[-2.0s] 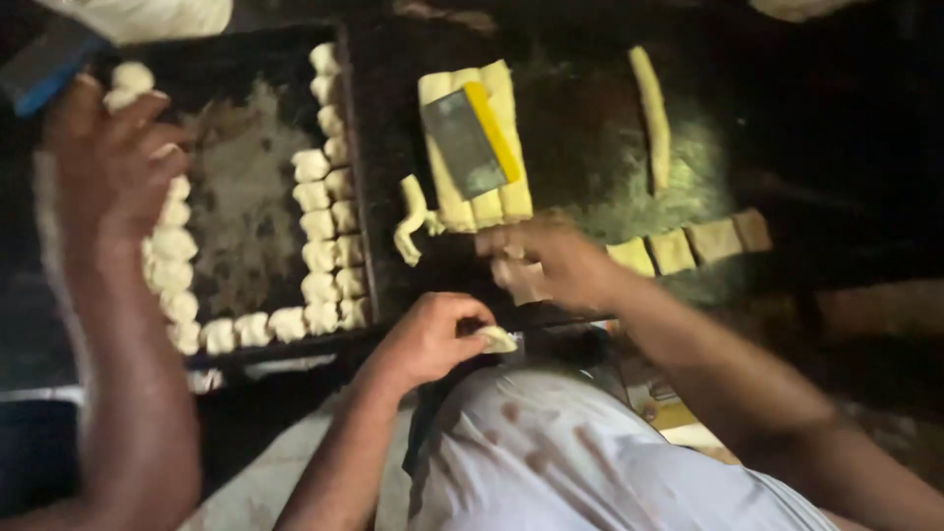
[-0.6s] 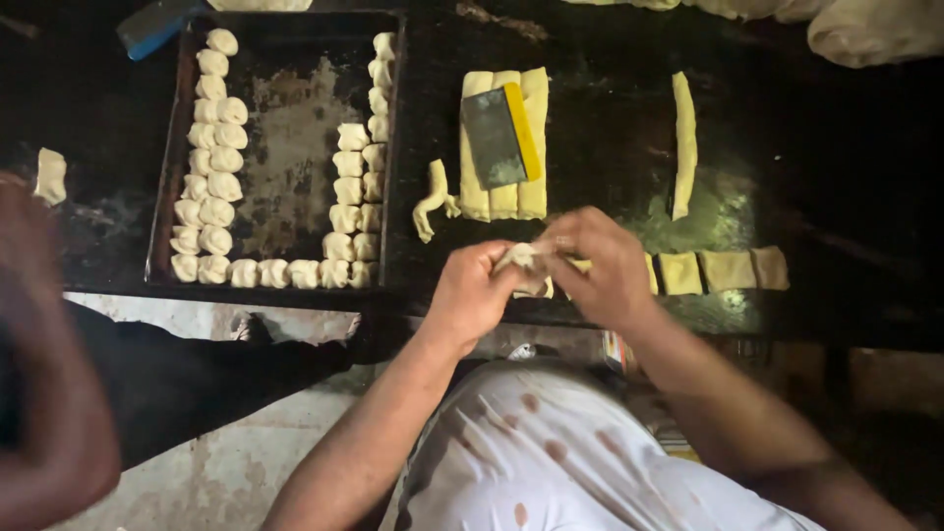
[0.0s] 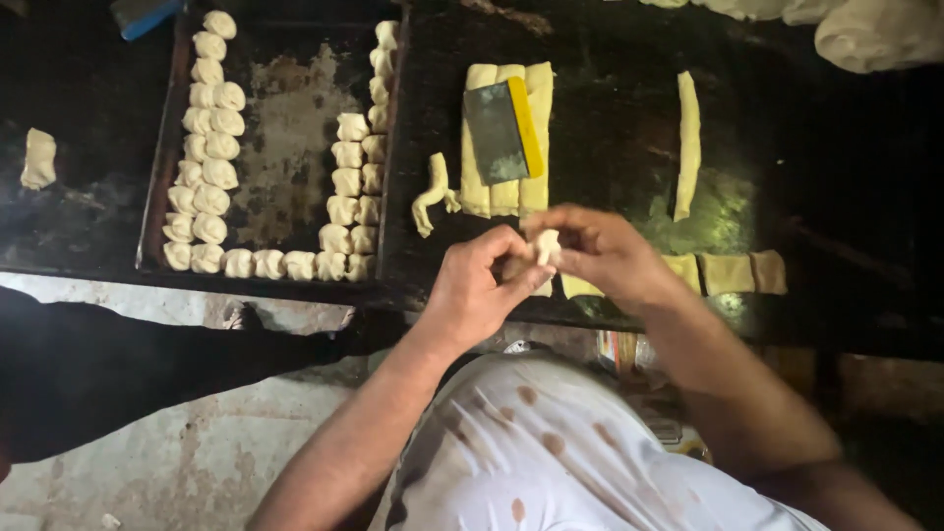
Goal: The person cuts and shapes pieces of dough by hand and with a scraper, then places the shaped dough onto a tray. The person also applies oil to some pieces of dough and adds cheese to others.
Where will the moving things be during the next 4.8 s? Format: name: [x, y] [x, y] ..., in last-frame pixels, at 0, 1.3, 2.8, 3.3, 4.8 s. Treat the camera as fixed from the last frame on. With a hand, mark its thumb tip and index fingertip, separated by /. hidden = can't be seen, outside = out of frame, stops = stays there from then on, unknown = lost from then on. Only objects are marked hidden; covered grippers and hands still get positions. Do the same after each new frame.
dough piece: [546, 248] [405, 166] [357, 95] stops
dough piece: [540, 286] [540, 286] [540, 286] [482, 265] [565, 248]
left hand: [547, 269]/[532, 260] [413, 214]/[366, 165] [366, 219]/[359, 199] [495, 282]/[504, 267] [565, 277]/[551, 263]
right hand: [552, 245]/[540, 219] [425, 166]/[421, 145] [523, 134]/[536, 140] [505, 265]/[502, 251] [567, 251]/[556, 229]

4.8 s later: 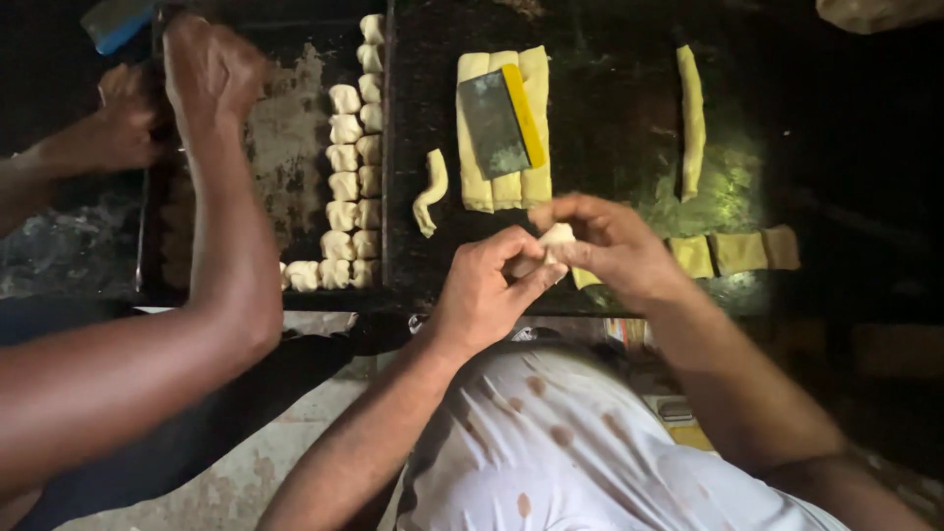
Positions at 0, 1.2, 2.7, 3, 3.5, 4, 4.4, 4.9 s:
dough piece: [556, 240] [372, 63] [321, 76] stops
dough piece: [587, 274] [587, 274] [587, 274] [546, 271] [374, 238] [449, 209] [466, 232] [489, 227]
short dough scrap strip: [434, 189] [434, 189] [434, 189] [434, 189] [406, 199] [418, 199] stops
left hand: [560, 268]/[545, 255] [362, 214]/[334, 173] [394, 238]/[391, 218] [502, 288]/[497, 254] [394, 248]/[374, 224] [459, 207]/[456, 191] [477, 241]/[480, 219] [492, 230]/[511, 222]
right hand: [561, 241]/[549, 218] [387, 55]/[388, 59] [609, 221]/[615, 205] [555, 272]/[562, 262] [426, 242]/[423, 231] [515, 274]/[516, 265] [517, 250]/[512, 235] [505, 244]/[508, 212]

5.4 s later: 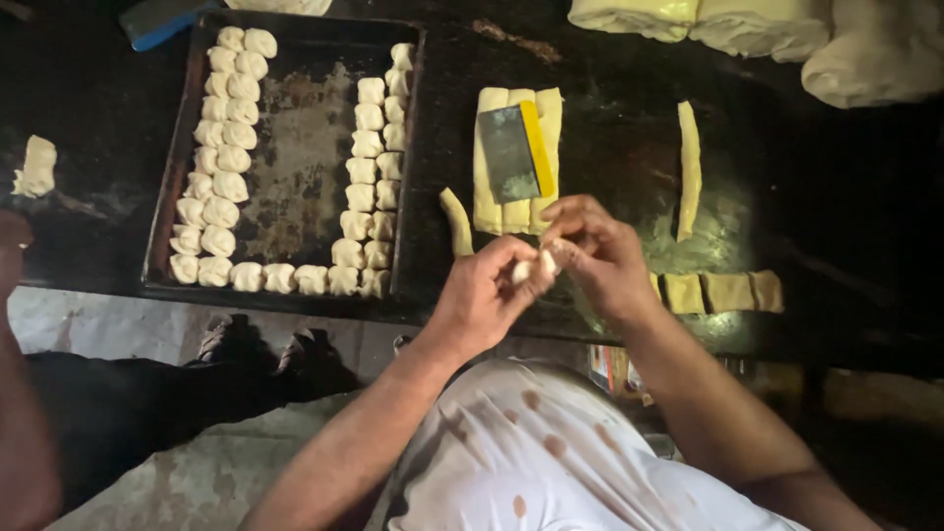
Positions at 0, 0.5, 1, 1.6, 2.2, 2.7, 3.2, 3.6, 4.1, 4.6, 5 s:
dough piece: [533, 267] [501, 240] [447, 223] [432, 123] [422, 51] [373, 47] stops
dough piece: [652, 289] [652, 289] hidden hidden hidden hidden [652, 291] [459, 231] [472, 199] [545, 263] [552, 267]
short dough scrap strip: [457, 220] [457, 220] [457, 220] [457, 220] [457, 220] [457, 220] [457, 220] [469, 204] [462, 224] stops
left hand: [548, 277]/[535, 267] [502, 254]/[510, 230] [454, 240]/[461, 236] [334, 227]/[329, 202] [328, 236]/[325, 220] [356, 234]/[356, 224] [480, 266]/[483, 253] [467, 239]/[467, 225] [474, 207]/[478, 196] [559, 289]/[562, 264] [545, 265]/[564, 263]
right hand: [554, 251]/[553, 242] [529, 278]/[522, 251] [456, 216]/[429, 177] [454, 14]/outside [452, 61]/[440, 42] [497, 18]/[490, 12] [657, 308]/[662, 290] [504, 261]/[505, 242] [532, 314]/[524, 312] [552, 254]/[569, 211] [551, 294]/[564, 264]

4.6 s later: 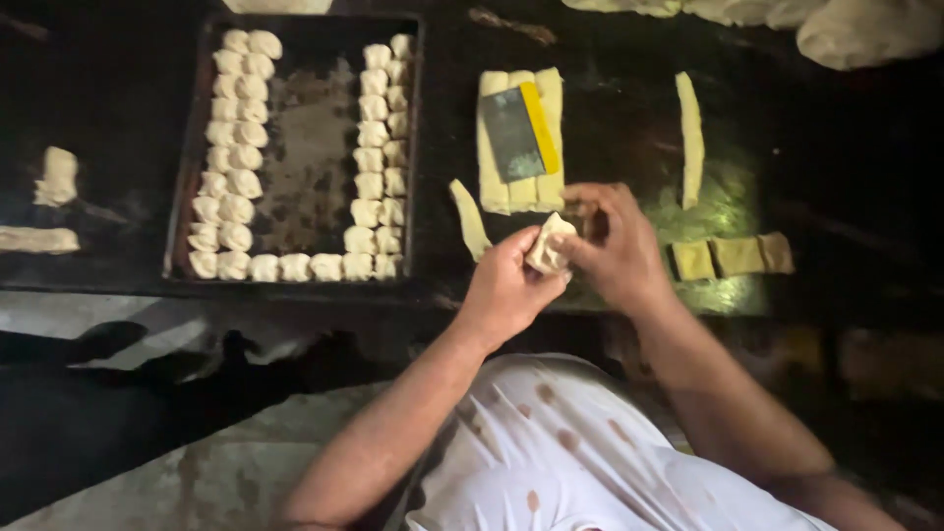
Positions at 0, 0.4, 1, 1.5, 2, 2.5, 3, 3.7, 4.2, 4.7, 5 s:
dough piece: [550, 245] [556, 251] [581, 267] [513, 272] [521, 269] [484, 258] [383, 230] [367, 258] [335, 255] [333, 245] [332, 238]
dough piece: [692, 260] [692, 260] [692, 260] [692, 260] [692, 260] [692, 260] [692, 260] [692, 260] [692, 260] [692, 260] [673, 292]
left hand: [566, 272]/[568, 247] [551, 250]/[570, 247] [576, 285]/[558, 283] [507, 284]/[496, 295] [514, 279]/[528, 256] [471, 258]/[470, 247] [290, 258]/[284, 233] [352, 252]/[357, 243] [331, 248]/[334, 237] [350, 216]/[335, 200] [551, 281]/[545, 265]
right hand: [558, 240]/[571, 196] [560, 278]/[569, 246] [615, 249]/[613, 238] [543, 258]/[532, 212] [533, 271]/[532, 258] [495, 262]/[490, 256] [367, 225]/[358, 219] [544, 218]/[535, 210] [654, 218]/[649, 214] [758, 249]/[746, 231] [678, 298]/[689, 284]

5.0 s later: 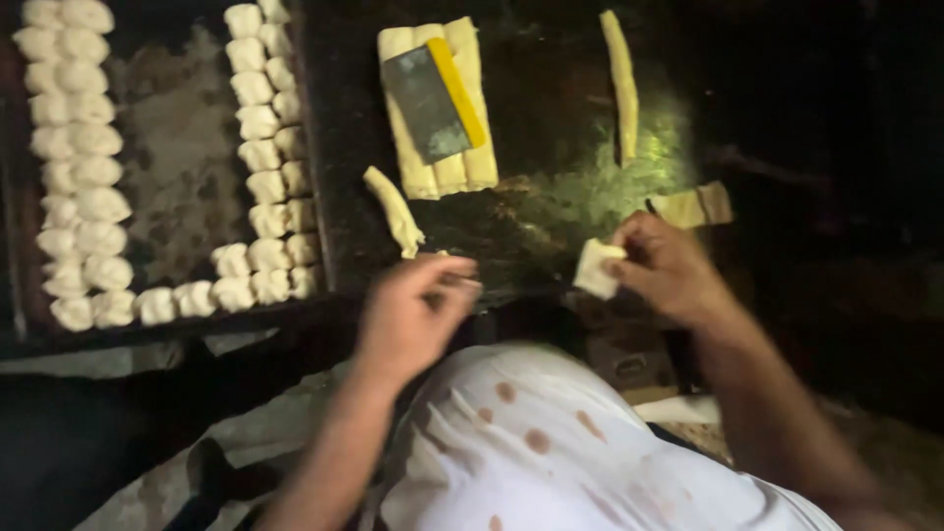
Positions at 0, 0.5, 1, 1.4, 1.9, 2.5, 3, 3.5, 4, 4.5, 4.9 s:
dough piece: [599, 268] [352, 225] [357, 201] [374, 210] [444, 216] [448, 231] [460, 247] [407, 287] [404, 263] [346, 263] [282, 274]
left hand: [468, 281]/[462, 262] [363, 237]/[342, 221] [366, 205]/[354, 186] [386, 209]/[370, 194] [463, 226]/[462, 206] [453, 224]/[454, 208] [455, 263]/[435, 267] [410, 294]/[400, 298] [424, 277]/[424, 265] [371, 263]/[372, 252] [258, 307]/[225, 274]
right hand: [606, 270]/[616, 254] [441, 253]/[425, 250] [396, 228]/[381, 223] [458, 254]/[456, 253] [467, 196]/[464, 169] [485, 244]/[477, 233] [484, 239]/[484, 222] [509, 224]/[496, 211] [414, 261]/[415, 238] [402, 272]/[396, 271] [326, 259]/[318, 248]

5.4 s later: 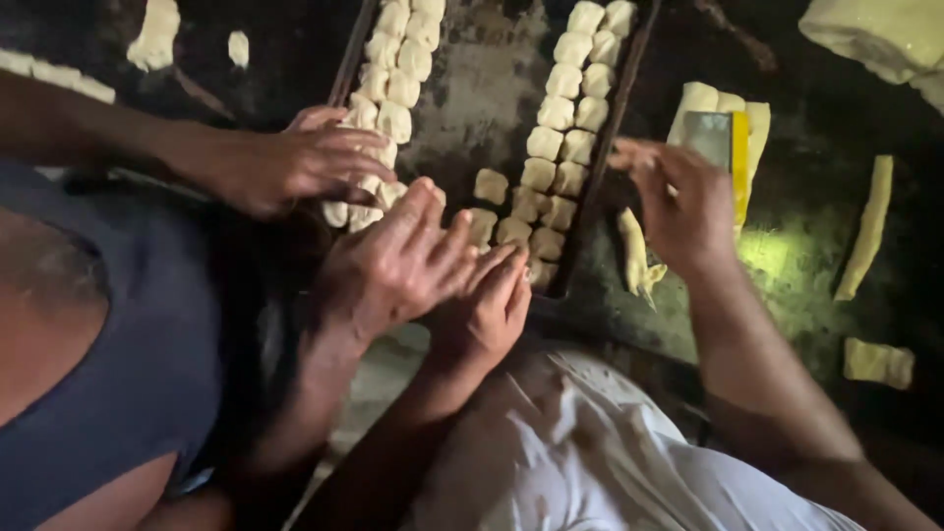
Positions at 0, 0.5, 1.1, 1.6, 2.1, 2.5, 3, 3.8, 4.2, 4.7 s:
dough piece: [490, 186] [489, 171] [488, 156] [497, 157] [490, 171] stops
dough piece: [867, 361] [867, 361] [867, 361] [867, 361] [919, 374] [779, 362] [713, 297] [694, 297] [673, 285] [676, 279]
left hand: [524, 267]/[522, 245] [507, 157]/[517, 115] [486, 147]/[490, 139] [494, 139]/[491, 135] [496, 152]/[486, 149] [709, 323]/[706, 274] [682, 288]/[706, 291] [658, 300]/[633, 300] [643, 293]/[620, 294] [659, 278]/[674, 270]
right hand: [637, 150]/[626, 148] [722, 263]/[717, 249] [735, 298]/[727, 285] [891, 323]/[882, 318] [933, 374]/[938, 349] [784, 367]/[792, 324] [700, 326]/[721, 302] [759, 364]/[769, 347] [698, 296]/[712, 241] [671, 311]/[690, 296]

